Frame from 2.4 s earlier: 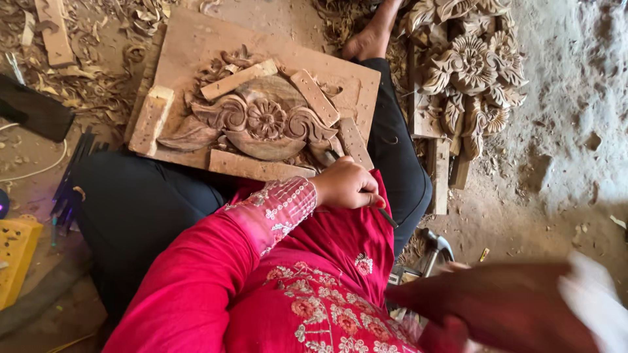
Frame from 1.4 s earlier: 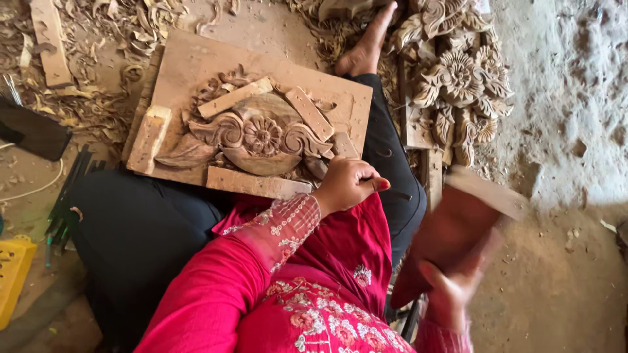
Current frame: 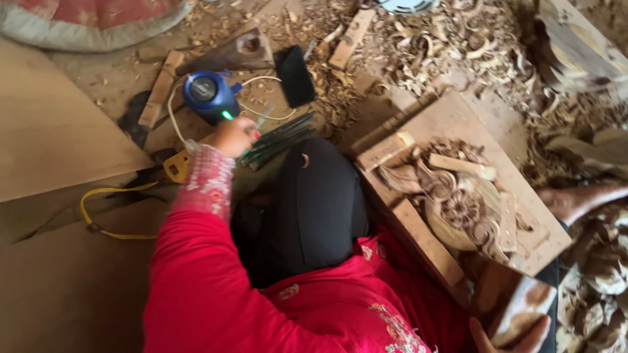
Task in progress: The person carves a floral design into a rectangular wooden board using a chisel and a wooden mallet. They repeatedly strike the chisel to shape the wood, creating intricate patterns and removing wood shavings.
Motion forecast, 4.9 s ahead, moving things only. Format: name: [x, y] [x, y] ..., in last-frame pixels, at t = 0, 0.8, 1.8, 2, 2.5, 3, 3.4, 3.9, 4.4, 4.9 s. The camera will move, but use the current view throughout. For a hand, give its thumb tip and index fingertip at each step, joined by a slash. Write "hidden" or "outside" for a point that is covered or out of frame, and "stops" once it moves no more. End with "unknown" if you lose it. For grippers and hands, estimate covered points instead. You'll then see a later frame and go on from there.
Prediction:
wooden block mallet: [510, 306] hidden [512, 297] [534, 328] outside outside outside [463, 352] [482, 329] [495, 300]
slim steel chisel: hidden hidden [404, 160] [451, 228] [444, 244] [449, 245] [463, 259] [454, 265] [477, 261] [487, 229]
left hand: [254, 133]/[257, 127] [267, 160]/[266, 161] [406, 172]/[404, 160] [460, 242]/[461, 235] [454, 252]/[455, 244] [458, 254]/[458, 245] [473, 266]/[477, 259] [449, 273]/[468, 261] [460, 271]/[471, 263] [497, 242]/[491, 240]

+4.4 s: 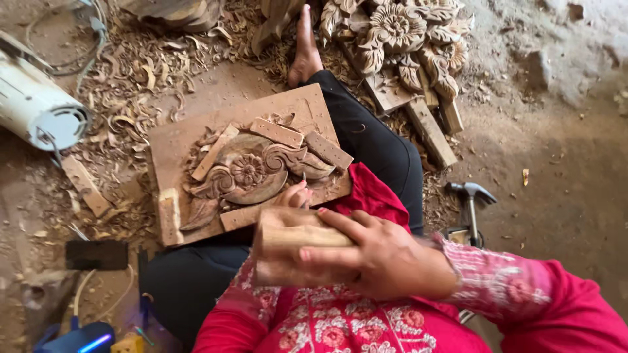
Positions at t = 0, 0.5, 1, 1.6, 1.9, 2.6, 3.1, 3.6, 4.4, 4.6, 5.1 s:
wooden block mallet: [306, 247] [343, 179] [417, 180] [420, 179] [461, 215] [418, 193] [433, 189] [408, 183] [406, 183] [410, 205] [405, 191]
slim steel chisel: [303, 182] [265, 174] [354, 204] [362, 200] [363, 198] [351, 184] [292, 171] [276, 183] [301, 208] [321, 210] [320, 225]
left hand: [307, 200]/[302, 189] [280, 170]/[278, 172] [375, 212]/[371, 207] [374, 206]/[367, 205] [373, 205]/[365, 202] [363, 183]/[359, 188] [307, 160]/[314, 167] [289, 182]/[292, 179] [303, 205]/[301, 199] [315, 197]/[315, 195] [330, 227]/[333, 221]
right hand: [349, 304]/[314, 264] [357, 219]/[356, 167] [408, 213]/[442, 166] [412, 216]/[450, 169] [425, 260]/[432, 220] [430, 239]/[457, 183] [424, 234]/[455, 166] [406, 222]/[430, 176] [402, 220]/[426, 175] [398, 244]/[412, 196] [403, 235]/[429, 183]

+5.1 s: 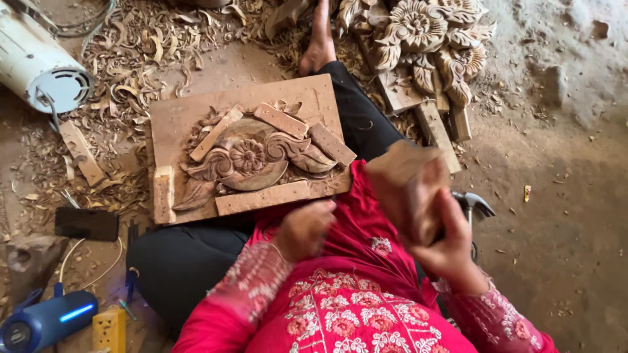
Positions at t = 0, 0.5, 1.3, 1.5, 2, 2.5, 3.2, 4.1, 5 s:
wooden block mallet: [410, 193] [416, 188] [420, 192] [437, 196] [436, 199] [455, 210] [420, 183] [427, 183] [413, 220]
slim steel chisel: [319, 218] [286, 203] [367, 200] [364, 201] [349, 192] [357, 199] [294, 162] [364, 192] [351, 196]
left hand: [328, 221]/[332, 215] [297, 199]/[291, 192] [380, 207]/[374, 206] [376, 205]/[370, 204] [373, 208]/[368, 209] [384, 219]/[378, 212] [306, 163]/[309, 160] [380, 199]/[370, 198] [367, 201]/[362, 199]
right hand: [403, 238]/[437, 188] [405, 226]/[437, 184] [410, 227]/[444, 185] [423, 234]/[468, 183] [424, 247]/[470, 184] [439, 252]/[494, 197] [412, 218]/[444, 174] [412, 215]/[450, 175] [409, 269]/[445, 207]

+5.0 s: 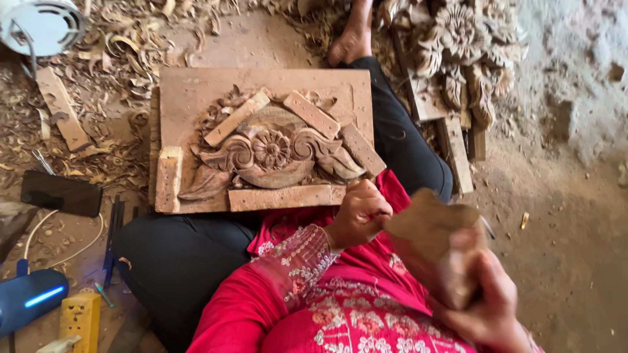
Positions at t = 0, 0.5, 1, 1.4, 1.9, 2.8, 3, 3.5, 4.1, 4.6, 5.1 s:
wooden block mallet: [442, 247] [460, 241] [439, 212] [432, 213] [431, 213] [334, 310] [357, 286] [371, 250] [441, 207] [441, 207] [466, 218]
slim steel chisel: [378, 211] [368, 222] [336, 181] [298, 201] [313, 211] [333, 213] [343, 213] [367, 214] [394, 214] [400, 198] [400, 192]
left hand: [397, 221]/[388, 215] [398, 246]/[383, 236] [355, 191]/[358, 191] [310, 199]/[302, 194] [323, 208]/[314, 206] [343, 235]/[338, 207] [344, 235]/[340, 214] [339, 214]/[345, 211] [408, 227]/[408, 217] [418, 209]/[406, 201] [421, 200]/[408, 195]
right hand: [428, 294]/[483, 243] [442, 290]/[497, 234] [420, 247]/[463, 211] [416, 247]/[460, 212] [414, 248]/[458, 212] [369, 349]/[352, 318] outside/[354, 311] [393, 302]/[389, 253] [420, 235]/[468, 203] [420, 235]/[466, 204] [452, 241]/[503, 209]

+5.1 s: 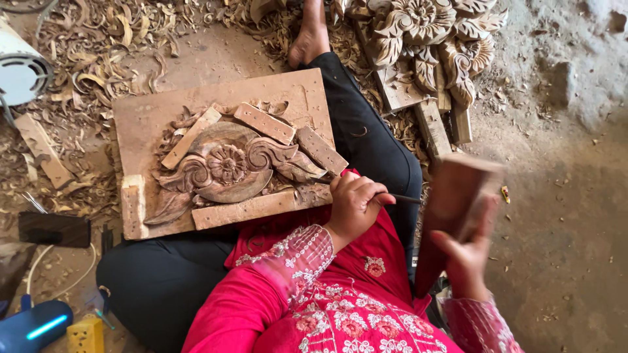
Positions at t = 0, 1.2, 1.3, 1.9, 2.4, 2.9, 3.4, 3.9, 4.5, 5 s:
wooden block mallet: [454, 211] [444, 222] [443, 216] [404, 199] [404, 198] [394, 216] [356, 274] [384, 245] [425, 201] [421, 199]
slim steel chisel: [375, 193] [279, 181] [229, 173] [269, 207] [301, 215] [304, 215] [311, 202] [320, 221] [306, 231] [365, 224]
left hand: [396, 199]/[384, 195] [293, 185]/[296, 192] [238, 176]/[245, 186] [284, 199]/[276, 195] [311, 211]/[306, 204] [313, 211]/[311, 205] [323, 205]/[322, 198] [316, 220]/[319, 212] [311, 222]/[313, 216] [375, 239]/[383, 227]
right hand: [440, 237]/[494, 196] [432, 265]/[475, 204] [428, 251]/[474, 197] [393, 238]/[426, 194] [393, 239]/[426, 195] [390, 262]/[420, 214] [379, 302]/[378, 294] [394, 289]/[417, 265] [413, 237]/[445, 203] [403, 233]/[446, 197]

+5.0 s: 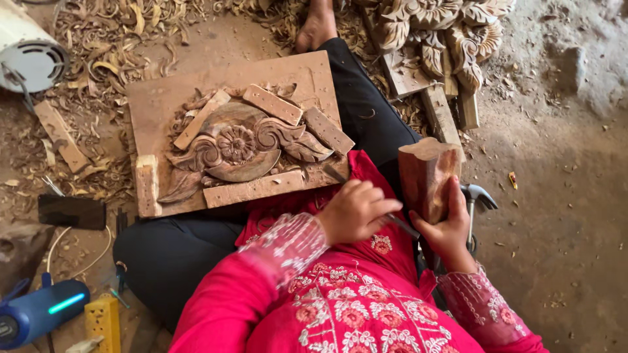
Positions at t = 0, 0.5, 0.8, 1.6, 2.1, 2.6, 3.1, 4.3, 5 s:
wooden block mallet: [429, 180] [431, 183] [515, 221] [457, 186] [411, 169] [407, 170] [529, 76] [413, 167] [431, 182]
slim steel chisel: [373, 203] [378, 191] [380, 191] [348, 167] [312, 84] [341, 83] [358, 99] [352, 152] [357, 183]
left hand: [384, 218]/[391, 205] [393, 202]/[391, 197] [388, 197]/[389, 194] [342, 176]/[352, 174] [320, 102]/[314, 98] [333, 109]/[327, 102] [342, 119]/[341, 109] [328, 147]/[334, 161] [374, 193]/[355, 185]
right hand: [412, 215]/[454, 177] [415, 217]/[458, 179] [446, 255]/[487, 202] [433, 220]/[491, 176] [400, 206]/[447, 162] [397, 205]/[444, 164] [467, 113]/[547, 78] [398, 206]/[442, 161] [407, 223]/[457, 176]

